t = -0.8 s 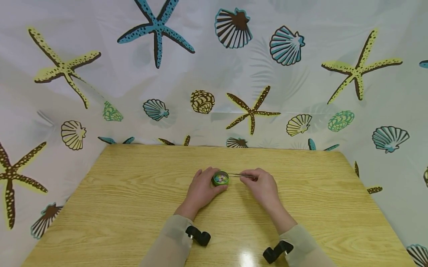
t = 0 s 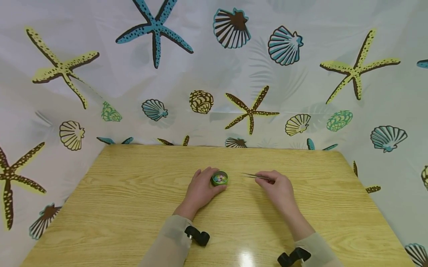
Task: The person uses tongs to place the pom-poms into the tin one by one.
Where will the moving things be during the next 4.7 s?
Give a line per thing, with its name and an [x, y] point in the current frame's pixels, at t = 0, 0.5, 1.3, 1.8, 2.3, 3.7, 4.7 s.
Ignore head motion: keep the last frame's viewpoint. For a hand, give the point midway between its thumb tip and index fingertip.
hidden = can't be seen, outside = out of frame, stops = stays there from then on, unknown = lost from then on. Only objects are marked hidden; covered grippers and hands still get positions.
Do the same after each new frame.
metal tweezers: [258, 177] [273, 179] [287, 186] [286, 189] [285, 189] [283, 189] [260, 176]
small yellow pom-pom: hidden [267, 188] [267, 188] [267, 188] [267, 188] [266, 187] [243, 175]
right hand: [240, 173] [253, 175] [266, 180] [265, 183] [265, 184] [263, 184] [243, 173]

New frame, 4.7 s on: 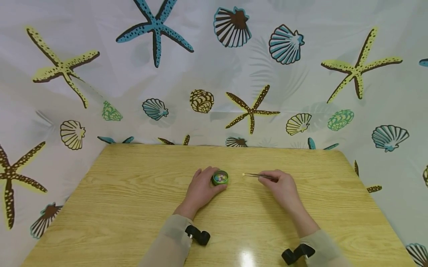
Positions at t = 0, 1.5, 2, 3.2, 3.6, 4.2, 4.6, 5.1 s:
metal tweezers: [261, 176] [242, 177] [242, 178] [269, 183] [282, 185] [297, 177] [298, 175] [295, 176]
small yellow pom-pom: [243, 174] [225, 178] hidden hidden hidden hidden hidden hidden
right hand: [243, 172] [227, 173] [226, 174] [249, 178] [261, 178] [276, 172] stops

